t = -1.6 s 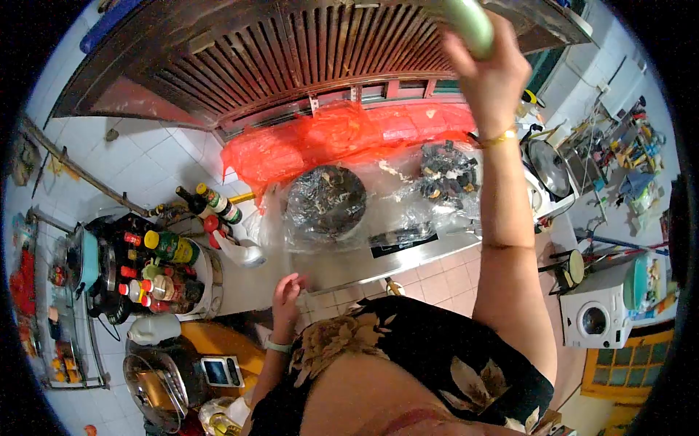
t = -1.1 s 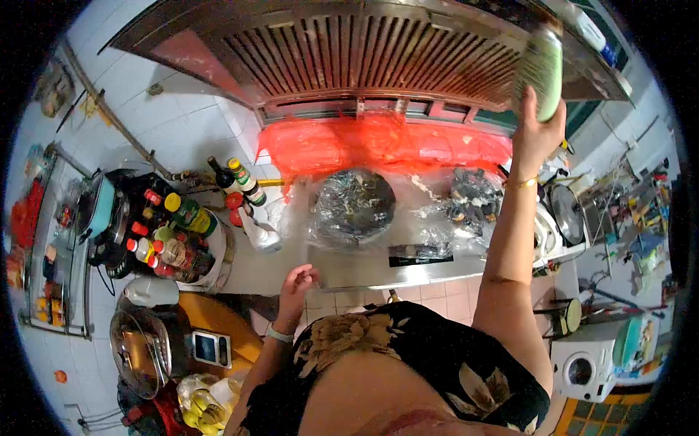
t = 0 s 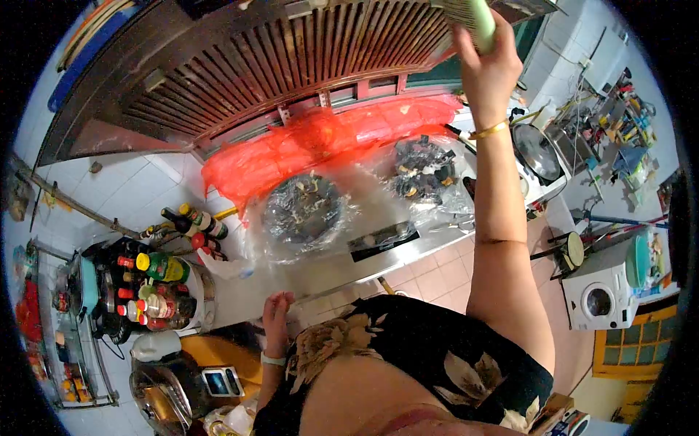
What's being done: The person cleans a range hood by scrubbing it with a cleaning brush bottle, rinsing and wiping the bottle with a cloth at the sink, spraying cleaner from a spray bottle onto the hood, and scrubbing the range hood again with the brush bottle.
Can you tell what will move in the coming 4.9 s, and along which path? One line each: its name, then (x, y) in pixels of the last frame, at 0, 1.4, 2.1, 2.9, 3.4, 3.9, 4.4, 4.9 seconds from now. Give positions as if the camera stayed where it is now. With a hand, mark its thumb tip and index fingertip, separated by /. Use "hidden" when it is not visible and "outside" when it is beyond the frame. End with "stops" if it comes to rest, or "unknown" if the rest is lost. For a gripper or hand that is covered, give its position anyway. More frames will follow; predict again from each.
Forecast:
pale green brush bottle: (470, 17) (381, 230) (301, 296) (254, 355) (253, 340) (254, 328) (258, 315) (255, 313)
white spray bottle: (224, 267) (224, 267) (224, 267) (214, 266) (209, 261) (243, 146) (284, 121) (254, 111)
left hand: (283, 302)/(285, 293) (390, 240)/(385, 234) (316, 301)/(310, 294) (265, 362)/(262, 357) (267, 353)/(262, 346) (265, 341)/(258, 330) (267, 328)/(263, 317) (261, 325)/(259, 314)
right hand: (457, 26)/(481, 11) (480, 206)/(482, 199) (390, 191)/(382, 175) (211, 276)/(211, 252) (195, 250)/(196, 232) (300, 55)/(276, 28) (350, 23)/outside outside

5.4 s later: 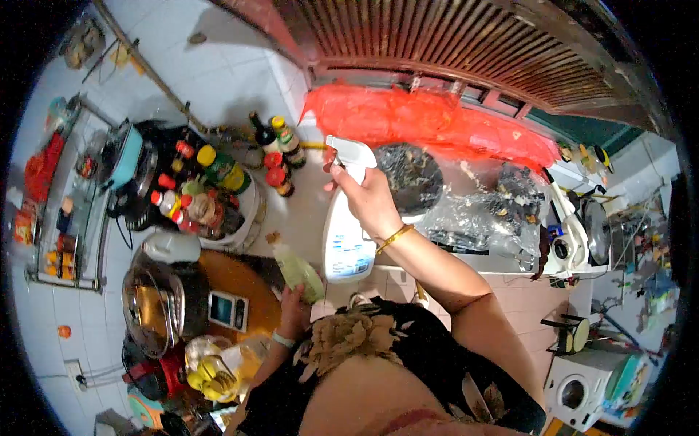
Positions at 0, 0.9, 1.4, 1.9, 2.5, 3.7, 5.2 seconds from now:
pale green brush bottle: (296, 271) (320, 214) (312, 183) (278, 147) (293, 159) (392, 199) (497, 220)
white spray bottle: (348, 218) (355, 163) (341, 130) (308, 19) outside (630, 143) (566, 200)
left hand: (307, 283)/(309, 269) (316, 233)/(334, 208) (309, 200)/(334, 169) (286, 164)/(279, 142) (298, 176)/(294, 153) (395, 213)/(386, 196) (502, 234)/(492, 223)
right hand: (337, 168)/(333, 162) (331, 126)/(316, 115) (290, 94)/(269, 76) outside outside unknown

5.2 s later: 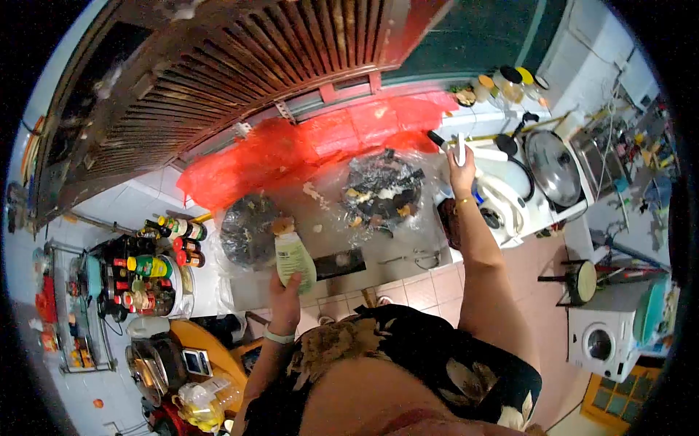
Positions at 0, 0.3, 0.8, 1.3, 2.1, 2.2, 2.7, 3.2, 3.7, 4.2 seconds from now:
pale green brush bottle: (293, 257) (312, 244) (350, 189) (483, 77) (595, 60) (574, 52) (389, 39) (154, 156) (83, 210) (116, 135)
left hand: (298, 272)/(294, 260) (314, 258)/(311, 243) (350, 203)/(348, 187) (354, 210)/(369, 195) (279, 272)/(292, 265) (270, 276)/(282, 270) (241, 293)/(250, 286) (225, 302)/(235, 294) (223, 307)/(226, 297) (212, 310)/(218, 303)
right hand: (451, 152)/(464, 145) (450, 159)/(455, 152) (400, 206)/(409, 181) (493, 116)/(486, 91) unknown

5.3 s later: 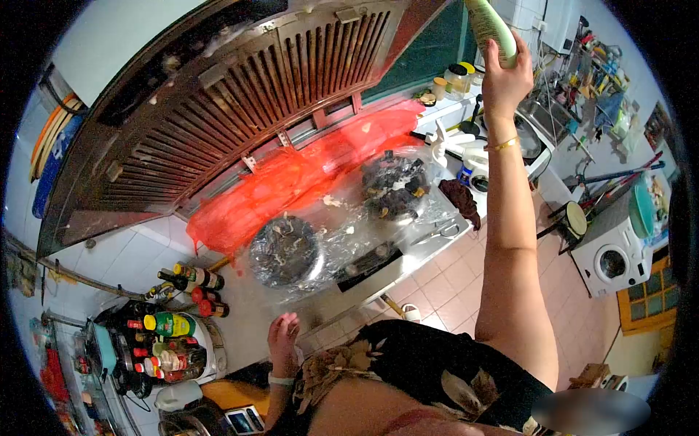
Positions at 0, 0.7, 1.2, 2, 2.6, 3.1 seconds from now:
pale green brush bottle: (490, 29) (450, 39) (482, 38) (147, 169) (135, 167) (392, 27)
left hand: (286, 323)/(287, 316) (291, 316)/(292, 308) (292, 313)/(295, 305) (272, 346)/(275, 339) (266, 359)/(268, 353) (270, 344)/(273, 338)
right hand: (486, 37)/(506, 30) (454, 44)/(477, 35) (487, 14)/(496, 13) (133, 175)/(152, 108) (146, 153)/(101, 139) (379, 41)/(410, 13)

